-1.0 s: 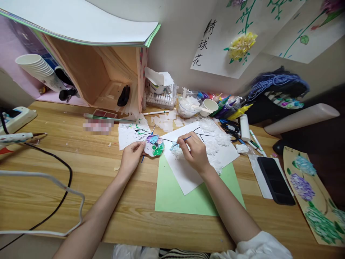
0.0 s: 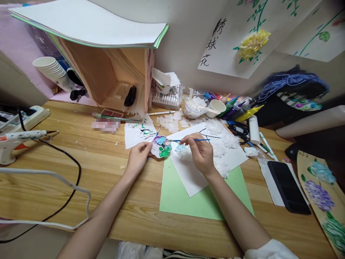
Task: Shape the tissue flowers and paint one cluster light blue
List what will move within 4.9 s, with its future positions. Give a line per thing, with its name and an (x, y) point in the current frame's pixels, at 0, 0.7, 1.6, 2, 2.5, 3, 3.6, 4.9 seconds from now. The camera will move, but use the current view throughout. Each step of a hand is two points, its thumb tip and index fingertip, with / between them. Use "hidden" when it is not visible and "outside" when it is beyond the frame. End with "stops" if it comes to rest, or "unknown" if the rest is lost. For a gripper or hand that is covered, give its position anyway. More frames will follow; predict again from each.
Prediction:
thin blue paintbrush: (189, 140) (192, 140) (194, 138) (192, 138) (193, 137) (193, 137) (197, 135) (231, 125)
right hand: (190, 140)/(183, 143) (191, 140)/(187, 145) (195, 136)/(190, 142) (193, 136)/(189, 141) (193, 136)/(190, 140) (194, 136)/(189, 141) (200, 133)/(194, 138) (236, 124)/(223, 126)

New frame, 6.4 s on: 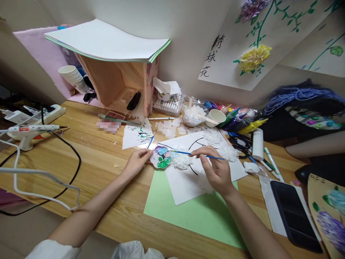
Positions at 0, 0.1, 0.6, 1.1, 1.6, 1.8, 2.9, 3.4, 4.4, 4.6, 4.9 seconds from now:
thin blue paintbrush: (195, 155) (200, 153) (194, 158) (194, 159) (195, 160) (192, 161) (194, 160) (199, 159) (187, 159) (188, 158) (200, 157)
right hand: (200, 157)/(192, 156) (206, 154)/(198, 156) (198, 157)/(193, 159) (196, 160)/(191, 161) (196, 161)/(190, 162) (194, 162)/(189, 163) (196, 161)/(191, 163) (201, 160)/(195, 161) (191, 163)/(184, 160) (190, 163)/(183, 160) (203, 160)/(196, 159)

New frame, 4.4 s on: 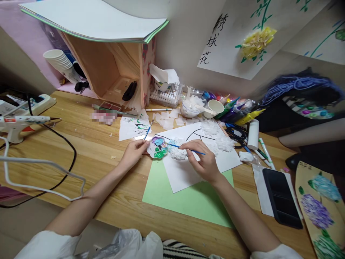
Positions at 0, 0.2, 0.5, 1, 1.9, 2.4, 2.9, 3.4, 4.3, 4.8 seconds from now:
small flower-shaped paint palette: (157, 148) (158, 148) (157, 147) (156, 146) (156, 147) (157, 146) (157, 147) (153, 143) stops
thin blue paintbrush: (184, 148) (185, 147) (198, 146) (191, 152) (191, 151) (194, 151) (181, 151) (192, 151) (187, 153) (187, 152)
left hand: (152, 142)/(152, 145) (152, 143)/(152, 145) (151, 142)/(152, 145) (151, 141)/(152, 144) (151, 141)/(151, 145) (151, 141)/(151, 145) (151, 141)/(152, 144) (147, 138)/(148, 141) stops
right hand: (188, 152)/(182, 150) (188, 152)/(181, 149) (201, 149)/(193, 148) (193, 154)/(188, 155) (194, 153)/(188, 154) (196, 154)/(190, 154) (185, 157)/(177, 154) (194, 154)/(188, 154) (188, 154)/(183, 156) (189, 154)/(183, 155)

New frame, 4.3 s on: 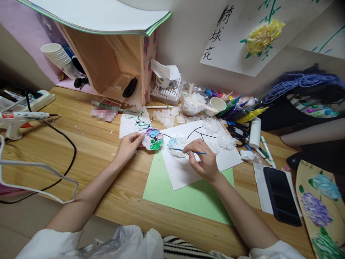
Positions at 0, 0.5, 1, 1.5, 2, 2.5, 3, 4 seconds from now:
thin blue paintbrush: (188, 150) (188, 150) (187, 151) (188, 152) (186, 151) (188, 151) (190, 149) (205, 140)
right hand: (190, 152)/(184, 154) (190, 152)/(184, 153) (189, 153)/(183, 154) (189, 153)/(184, 154) (189, 153)/(184, 154) (189, 153)/(184, 154) (192, 154)/(185, 151) (211, 137)/(203, 143)

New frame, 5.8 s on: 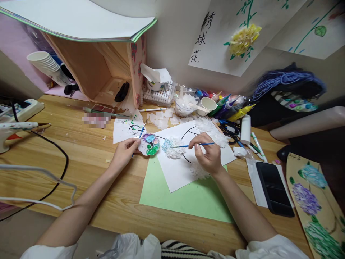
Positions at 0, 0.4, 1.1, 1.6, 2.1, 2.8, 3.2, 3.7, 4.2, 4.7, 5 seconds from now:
thin blue paintbrush: (193, 145) (193, 146) (193, 146) (189, 150) (190, 151) (193, 152) (195, 151) (191, 149) (186, 152) (186, 154) (187, 157)
right hand: (195, 145)/(191, 149) (195, 146)/(191, 149) (195, 148)/(189, 150) (190, 150)/(186, 153) (191, 152)/(186, 154) (193, 152)/(188, 154) (195, 152)/(190, 153) (193, 151)/(187, 153) (190, 154)/(183, 155) (188, 156)/(181, 157) (190, 157)/(183, 159)

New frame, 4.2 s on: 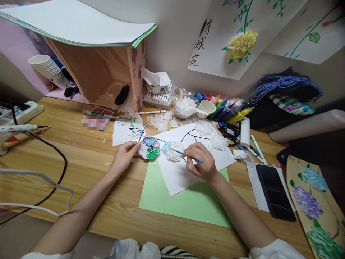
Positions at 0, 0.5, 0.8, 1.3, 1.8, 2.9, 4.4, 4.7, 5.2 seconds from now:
thin blue paintbrush: (187, 155) (186, 157) (187, 160) (193, 153) (176, 153) (193, 150) (190, 151) (196, 148) (178, 147)
right hand: (190, 157)/(183, 158) (188, 159)/(181, 161) (190, 160)/(183, 162) (196, 156)/(188, 156) (180, 159)/(173, 156) (194, 150)/(189, 153) (191, 153)/(186, 154) (203, 150)/(194, 150) (183, 147)/(176, 149)

